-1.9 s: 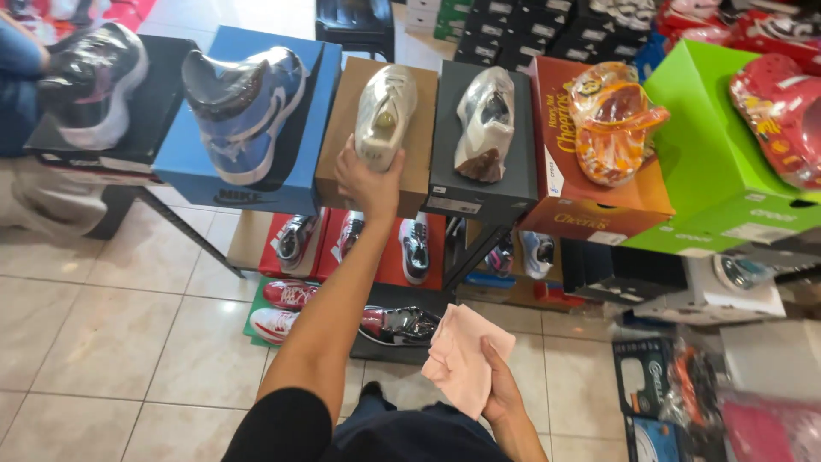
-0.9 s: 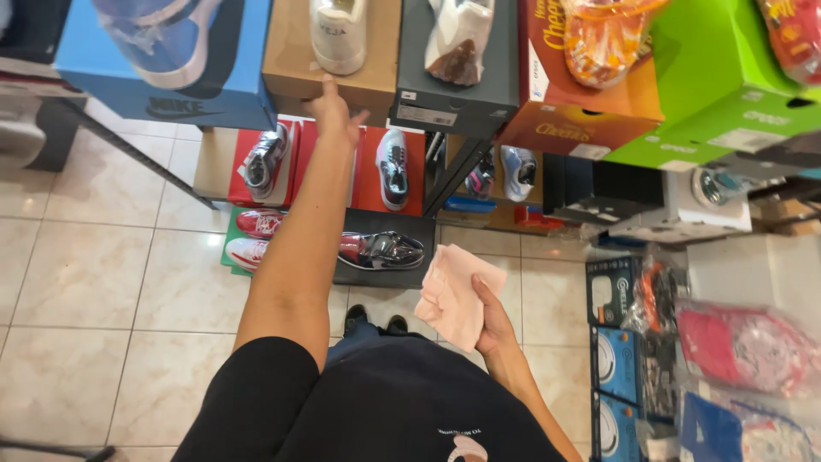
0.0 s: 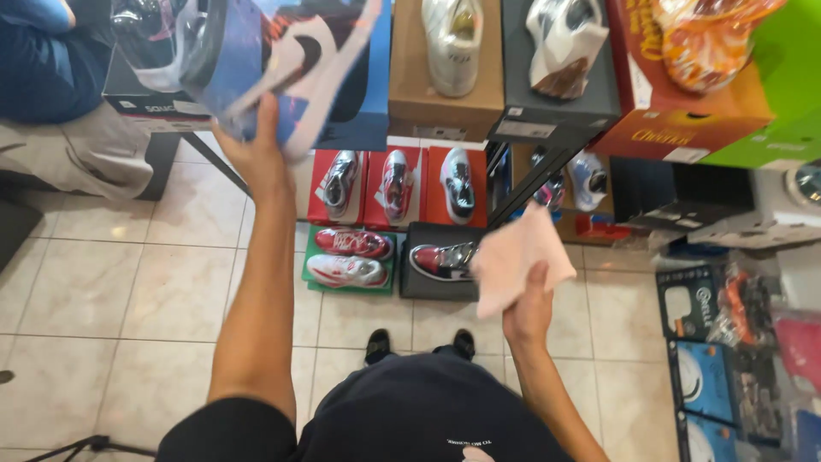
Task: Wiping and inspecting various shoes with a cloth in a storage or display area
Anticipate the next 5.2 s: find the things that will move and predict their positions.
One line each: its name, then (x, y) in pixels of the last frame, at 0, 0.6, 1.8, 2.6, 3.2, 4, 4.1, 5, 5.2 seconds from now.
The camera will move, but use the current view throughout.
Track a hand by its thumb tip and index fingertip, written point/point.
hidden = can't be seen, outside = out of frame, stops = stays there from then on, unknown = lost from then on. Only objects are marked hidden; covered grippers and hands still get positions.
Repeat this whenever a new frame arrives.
pale pink cloth: (520, 258) (419, 257) (516, 237) (399, 312) (434, 255) (437, 297) (440, 287) (481, 106) (322, 43)
blue, black and white Nike high-top sneaker: (282, 67) (370, 293) (420, 268) (432, 232) (389, 271) (387, 321) (380, 322) (331, 294) (309, 273)
left hand: (272, 99)/(237, 96) (366, 339)/(332, 279) (355, 300)/(366, 300) (359, 293)/(380, 295) (383, 292)/(360, 285) (391, 362)/(357, 312) (382, 357)/(349, 310) (325, 358)/(285, 316) (309, 354)/(265, 315)
right hand: (531, 267)/(523, 255) (412, 286)/(411, 236) (542, 230)/(506, 223) (399, 352)/(376, 317) (416, 297)/(408, 255) (415, 288)/(418, 293) (437, 270)/(428, 277) (477, 133)/(472, 122) (342, 87)/(340, 44)

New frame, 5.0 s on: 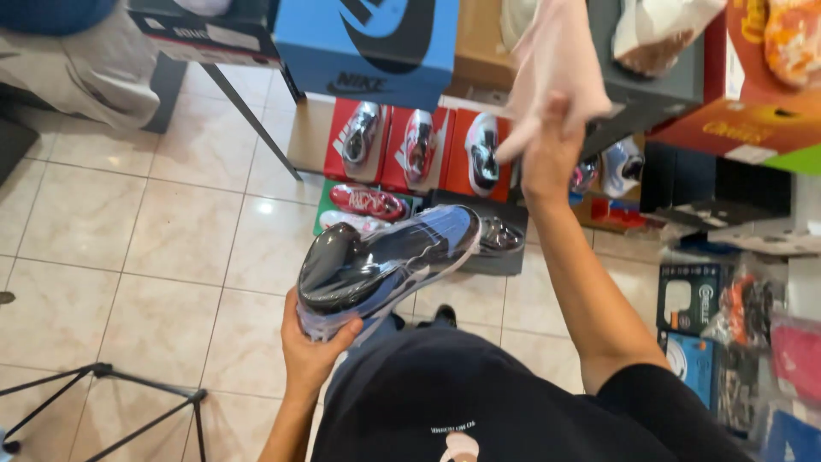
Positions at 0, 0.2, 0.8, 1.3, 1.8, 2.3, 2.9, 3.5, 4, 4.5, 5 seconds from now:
pale pink cloth: (558, 71) outside outside (491, 239) (516, 292) (527, 301) (506, 295) (431, 202) (359, 242) (448, 195) (460, 205)
blue, black and white Nike high-top sneaker: (382, 266) (359, 240) (276, 105) outside outside stops
black running shoe with white and red sole: hidden outside outside outside outside outside outside (333, 166) (383, 188) (386, 238) (387, 246)
blue Nike shoebox: (366, 49) (366, 49) (366, 49) (366, 49) outside outside (386, 64) stops
left hand: (361, 325)/(320, 279) (345, 320)/(299, 276) (283, 225)/(221, 186) outside (354, 11)/(277, 31) (318, 2)/(249, 24) outside (320, 239)/(280, 193) (359, 276)/(331, 230) (344, 231)/(378, 248) (394, 284)/(370, 240)
right hand: (551, 102)/(541, 89) (394, 32)/outside (402, 21)/outside (497, 256)/(486, 226) (525, 306)/(503, 285) (534, 313)/(516, 296) (510, 306)/(496, 294) (419, 255)/(439, 200) (361, 270)/(345, 221) (431, 229)/(456, 186) (456, 261)/(455, 225)

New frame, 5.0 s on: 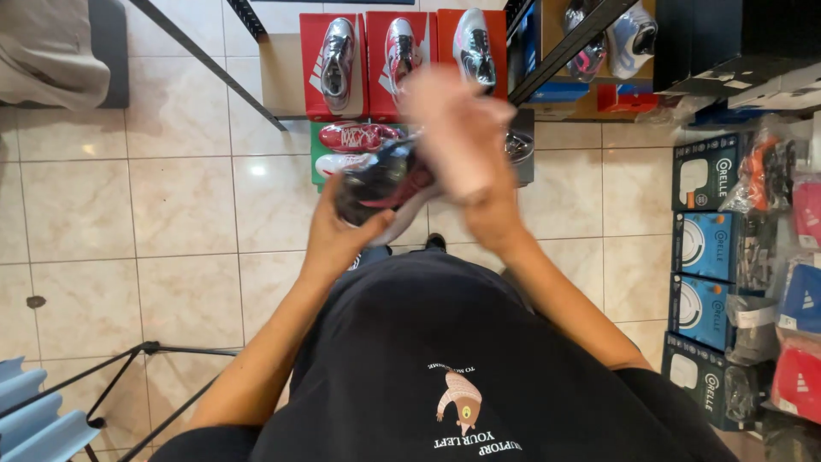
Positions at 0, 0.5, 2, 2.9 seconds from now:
pale pink cloth: (452, 128) (394, 204) (421, 177) (426, 183)
black running shoe with white and red sole: (382, 184) (387, 235) outside outside
left hand: (397, 223)/(364, 184) (403, 267)/(375, 216) outside outside
right hand: (456, 188)/(449, 152) (408, 223)/(389, 191) (432, 177)/(428, 174) (435, 182)/(432, 181)

